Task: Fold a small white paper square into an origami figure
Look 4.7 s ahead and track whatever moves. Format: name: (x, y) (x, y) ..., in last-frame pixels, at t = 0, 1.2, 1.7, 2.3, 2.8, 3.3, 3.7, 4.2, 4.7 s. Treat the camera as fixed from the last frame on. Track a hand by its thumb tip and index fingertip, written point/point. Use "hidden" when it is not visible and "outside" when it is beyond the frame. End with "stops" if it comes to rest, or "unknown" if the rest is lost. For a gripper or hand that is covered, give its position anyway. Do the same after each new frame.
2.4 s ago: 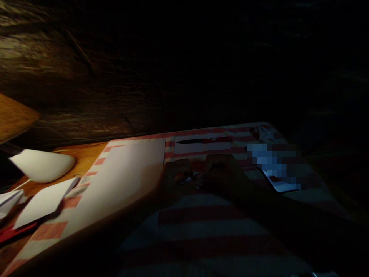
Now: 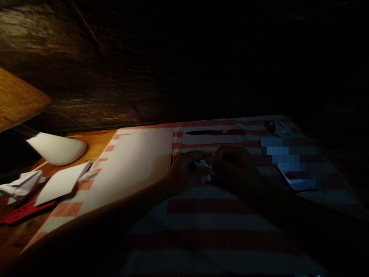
small white origami figure: (204, 168) (203, 160) (203, 160) (202, 158) (197, 155) (204, 164) (211, 164) (202, 156) (205, 162)
left hand: (212, 171)/(212, 166) (207, 162)/(199, 162) (206, 159)/(201, 159) (207, 160)/(199, 160) (204, 153)/(199, 149) (202, 168)/(201, 149) (208, 162)/(205, 152) (202, 152)/(196, 155) (203, 152)/(200, 157)
right hand: (206, 157)/(216, 167) (205, 158)/(212, 163) (205, 157)/(211, 164) (203, 161)/(209, 162) (214, 148)/(219, 155) (209, 157)/(218, 154) (211, 149)/(213, 148) (204, 169)/(205, 158) (203, 165)/(204, 162)

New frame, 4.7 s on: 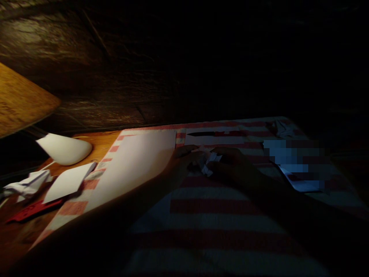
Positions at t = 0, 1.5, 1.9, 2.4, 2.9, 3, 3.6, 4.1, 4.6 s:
small white origami figure: (208, 162) (211, 156) (206, 161) (200, 166) (202, 167) (203, 168) (204, 164) stops
left hand: (205, 153)/(202, 158) (193, 144)/(197, 142) (200, 151)/(196, 147) (188, 146)/(191, 146) (201, 157)/(200, 157) (203, 157)/(201, 157) (188, 144)/(190, 147) (201, 172)/(205, 164) (198, 166)/(197, 167)
right hand: (206, 166)/(206, 163) (218, 155)/(216, 155) (211, 158)/(215, 162) (224, 144)/(223, 155) (210, 156)/(208, 156) (210, 156)/(208, 158) (226, 139)/(224, 142) (230, 138)/(232, 137) (222, 145)/(224, 147)

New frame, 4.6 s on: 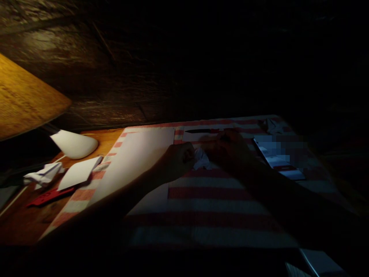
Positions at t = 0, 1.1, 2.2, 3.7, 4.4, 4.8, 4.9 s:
small white origami figure: (201, 159) (200, 157) (197, 175) (184, 167) stops
left hand: (194, 160)/(193, 160) (181, 164)/(186, 166) (196, 177)/(196, 176) (166, 157)/(174, 151) (167, 156)/(174, 151) (173, 155)/(178, 154) (176, 155)/(180, 155)
right hand: (216, 141)/(218, 143) (207, 182)/(202, 162) (207, 178)/(206, 175) (213, 176)/(198, 171) (212, 175)/(198, 169) (211, 174)/(197, 169) (210, 173)/(197, 168)

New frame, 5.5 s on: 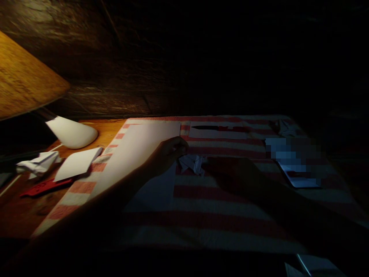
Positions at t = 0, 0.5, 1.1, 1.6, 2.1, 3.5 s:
small white origami figure: (193, 164) (191, 162) (196, 158) (196, 158) (211, 167) (213, 167)
left hand: (186, 149)/(187, 152) (193, 171)/(197, 154) (192, 163)/(197, 152) (190, 166)/(195, 150) (201, 167)/(216, 162) (215, 171)/(212, 154)
right hand: (218, 174)/(201, 167) (216, 170)/(207, 160) (214, 169)/(204, 159) (213, 166)/(205, 160) (218, 158)/(215, 156) (215, 161)/(218, 159)

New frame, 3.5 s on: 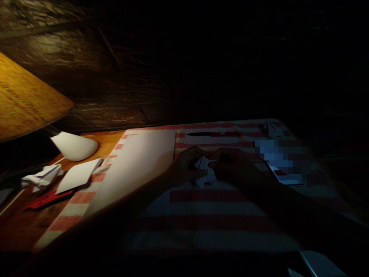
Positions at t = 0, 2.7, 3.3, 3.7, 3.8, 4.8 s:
small white origami figure: (205, 171) hidden (258, 129) (255, 130) stops
left hand: (209, 175)/(206, 158) (194, 156)/(194, 156) (195, 157)/(195, 157) (195, 157)/(195, 157) (195, 157)/(195, 157) (196, 173)/(205, 160)

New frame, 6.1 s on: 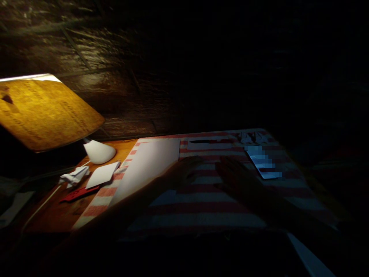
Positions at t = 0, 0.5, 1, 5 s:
left hand: (195, 177)/(205, 163) (172, 159)/(174, 149) (156, 149)/(154, 143) unknown
right hand: (217, 184)/(214, 168) (211, 166)/(217, 164) (204, 158)/(204, 157) (209, 156)/(208, 156)

